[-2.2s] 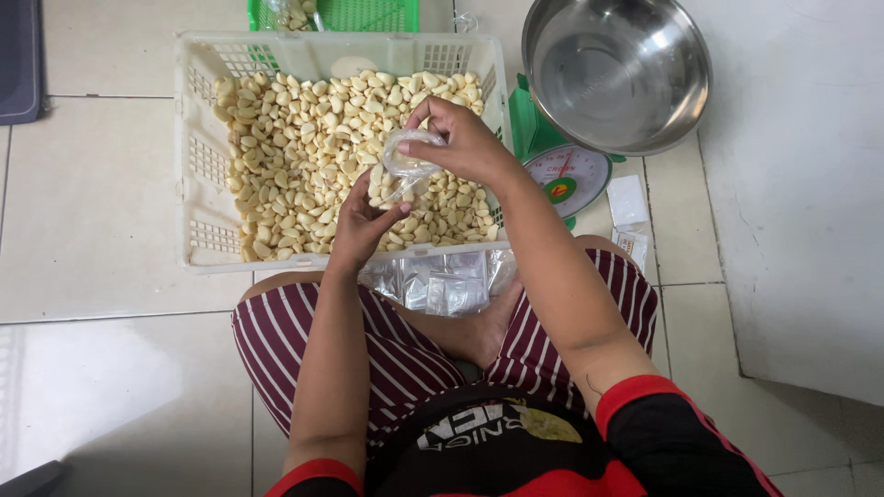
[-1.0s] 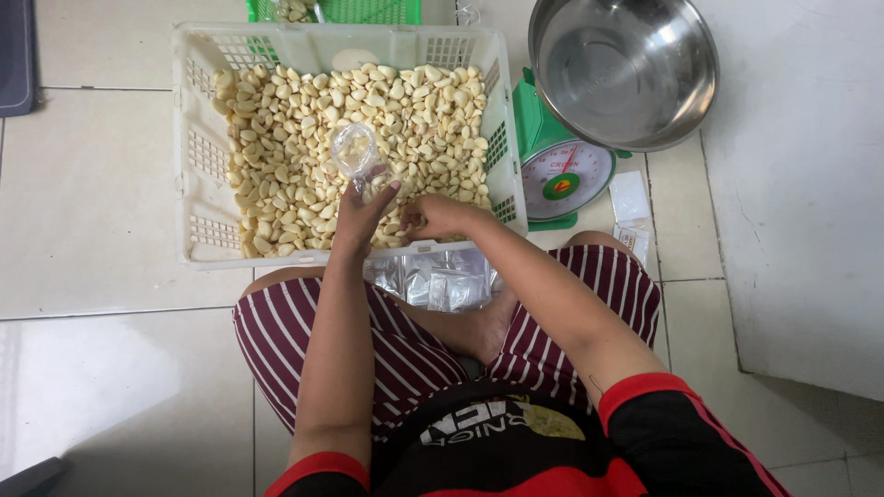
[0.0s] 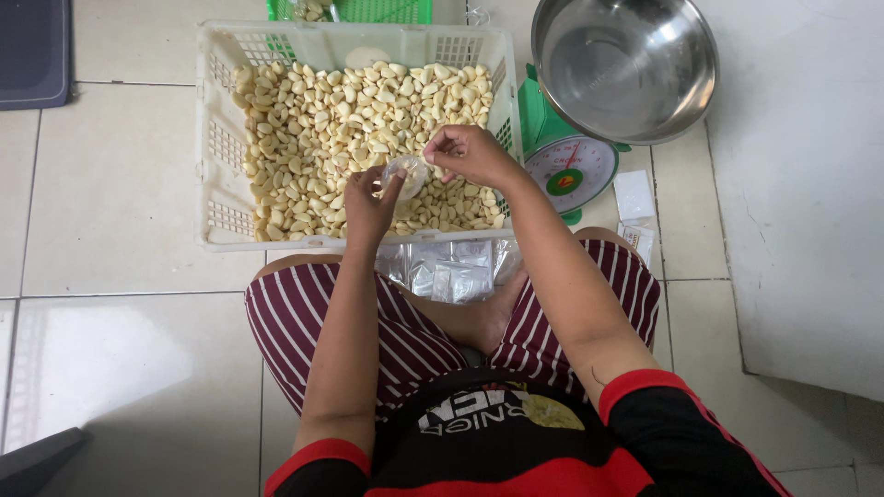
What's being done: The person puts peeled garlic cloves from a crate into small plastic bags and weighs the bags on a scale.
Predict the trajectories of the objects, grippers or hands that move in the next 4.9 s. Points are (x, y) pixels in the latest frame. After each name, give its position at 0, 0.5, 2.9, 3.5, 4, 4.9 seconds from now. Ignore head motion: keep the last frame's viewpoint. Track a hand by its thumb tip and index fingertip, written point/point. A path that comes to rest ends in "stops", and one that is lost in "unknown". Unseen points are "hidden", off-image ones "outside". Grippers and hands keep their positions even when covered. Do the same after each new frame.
clear plastic bag of garlic cloves: (405, 179) (393, 185) (590, 116) (590, 116) (590, 116) (593, 101)
left hand: (415, 170)/(396, 170) (383, 162)/(382, 153) (397, 193)/(393, 197) (400, 192)/(398, 198) (396, 195)/(395, 203) (396, 192)/(397, 192)
right hand: (420, 167)/(419, 160) (397, 163)/(386, 165) unknown

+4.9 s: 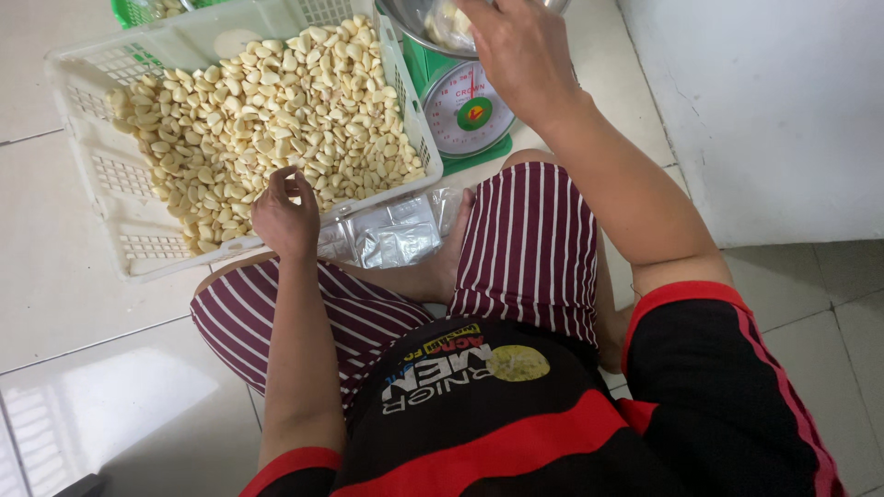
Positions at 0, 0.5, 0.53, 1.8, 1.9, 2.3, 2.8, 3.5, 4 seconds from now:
clear plastic bag of garlic cloves: (449, 23) (463, 30) stops
right hand: (485, 25)/(461, 10) (528, 45)/(511, 34) (509, 42)/(508, 33) (384, 187)/(386, 176) (383, 184)/(383, 176) (352, 156)/(344, 152) (504, 27)/(533, 1) (540, 11)/(540, 11) (503, 32)/(521, 5)

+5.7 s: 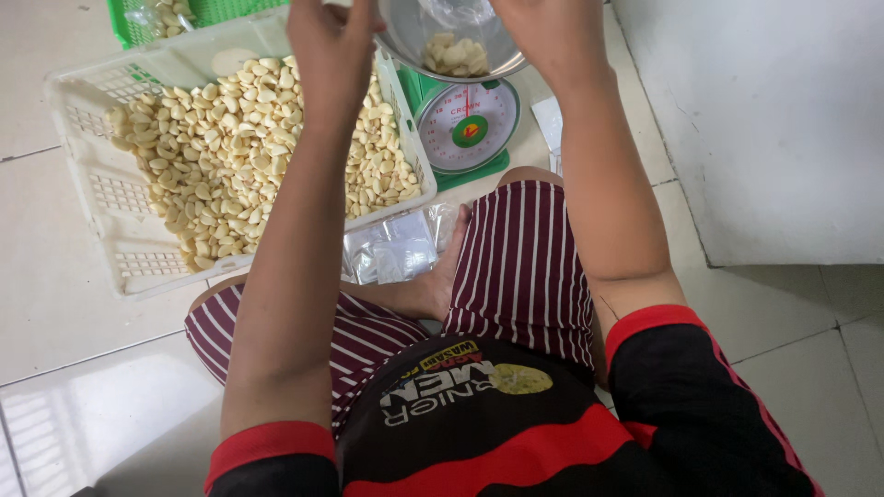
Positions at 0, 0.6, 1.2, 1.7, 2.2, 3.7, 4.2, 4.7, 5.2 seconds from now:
clear plastic bag of garlic cloves: (456, 44) (450, 46) (450, 46) (450, 46) (450, 46) (289, 157) (334, 182) (332, 173) (311, 177)
left hand: outside/(369, 9) (322, 176)/(317, 159) (321, 183)/(325, 175) (318, 183)/(323, 180) (318, 186)/(325, 181) (278, 145)/(271, 138) (296, 171)/(292, 161) (280, 142)/(283, 140) (279, 144)/(278, 140)

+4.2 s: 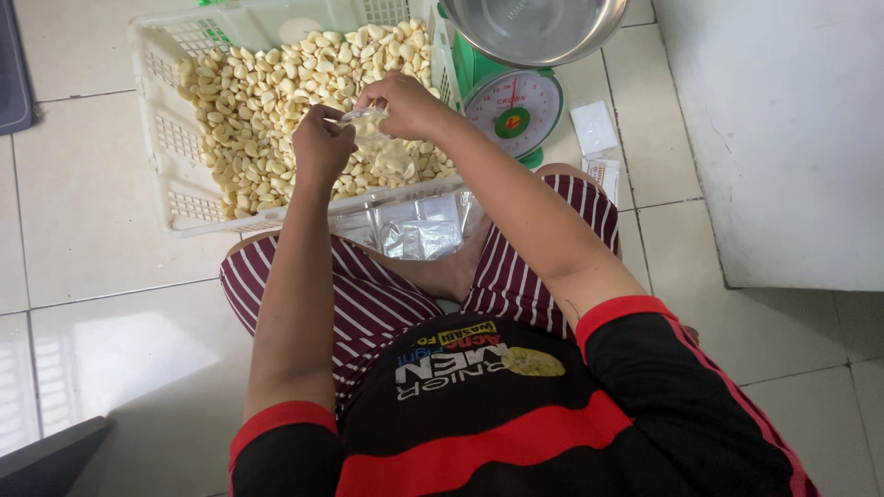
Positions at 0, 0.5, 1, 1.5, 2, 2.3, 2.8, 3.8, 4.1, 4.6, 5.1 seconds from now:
clear plastic bag of garlic cloves: (383, 148) (383, 138) (364, 138) (357, 136) (376, 138) (384, 173) (386, 194) (382, 175) (359, 168) (371, 144) (380, 195)
left hand: (351, 132)/(349, 121) (344, 100)/(348, 98) (343, 101)/(342, 97) (352, 90)/(343, 89) (401, 106)/(417, 124) (377, 121)/(412, 153) (374, 151)/(400, 177) (373, 181)/(375, 170) (354, 183)/(353, 170) (353, 136)/(343, 125) (378, 184)/(368, 175)
right hand: (376, 139)/(345, 121) (401, 113)/(363, 105) (416, 120)/(394, 141) (345, 127)/(358, 99) (319, 71)/(323, 59) outside outside (407, 127)/(409, 116) (445, 148)/(455, 126) (346, 171)/(344, 153) (384, 261)/(373, 257)

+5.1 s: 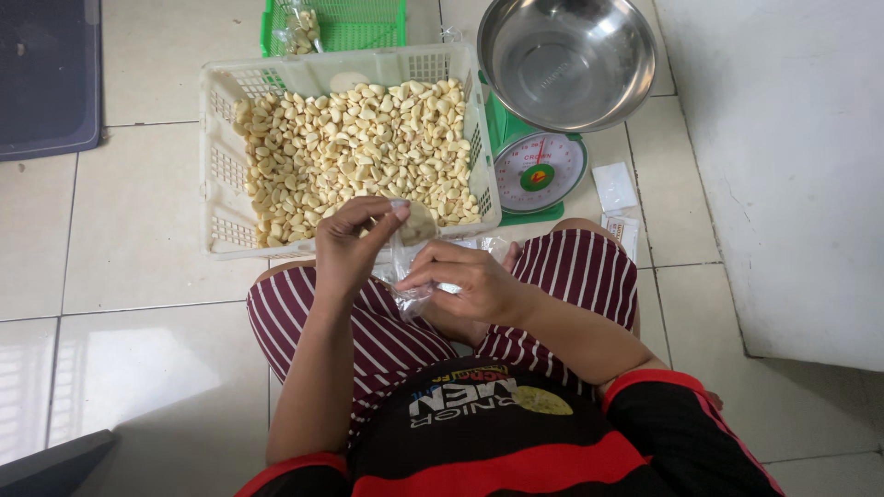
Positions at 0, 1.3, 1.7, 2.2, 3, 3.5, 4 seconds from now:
clear plastic bag of garlic cloves: (413, 235) (461, 153) (467, 174) (426, 172) (415, 195) (434, 204) (389, 176)
left hand: (413, 224)/(404, 215) (446, 140)/(439, 127) (460, 155)/(454, 145) (437, 141)/(433, 127) (433, 143)/(451, 160) (425, 167)/(459, 179) (428, 217)/(392, 143)
right hand: (412, 298)/(403, 293) (456, 121)/(438, 117) (501, 124)/(469, 142) (446, 140)/(439, 129) (435, 146)/(451, 101) (431, 144)/(449, 106) (408, 186)/(407, 174)

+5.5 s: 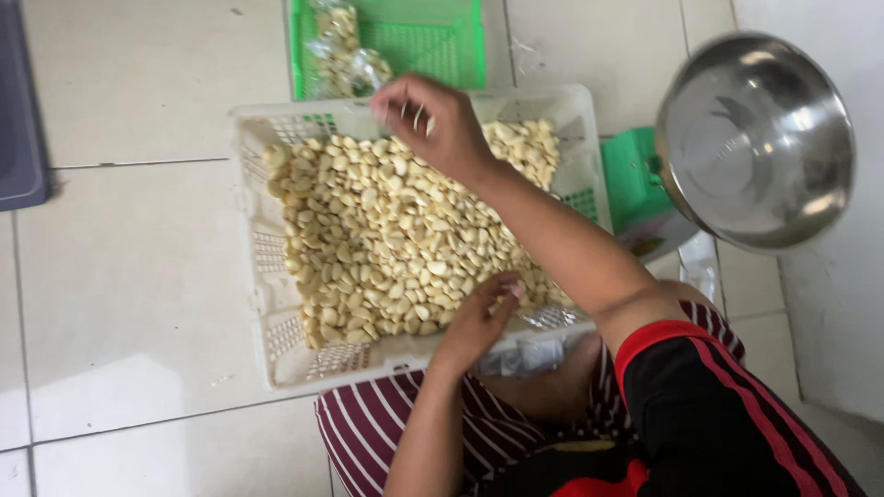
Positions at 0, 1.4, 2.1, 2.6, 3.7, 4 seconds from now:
empty clear plastic bag: hidden (462, 365) (459, 359) (418, 352) (397, 321) (444, 335)
left hand: (521, 296)/(524, 282) (461, 354)/(458, 352) (453, 342)/(430, 343) (392, 332)/(384, 327) (335, 327)/(310, 309) (436, 343)/(418, 320)
right hand: (382, 118)/(381, 117) (480, 376)/(479, 366) (465, 355)/(461, 328) (458, 363)/(460, 351) (465, 343)/(462, 333) (456, 352)/(466, 344)

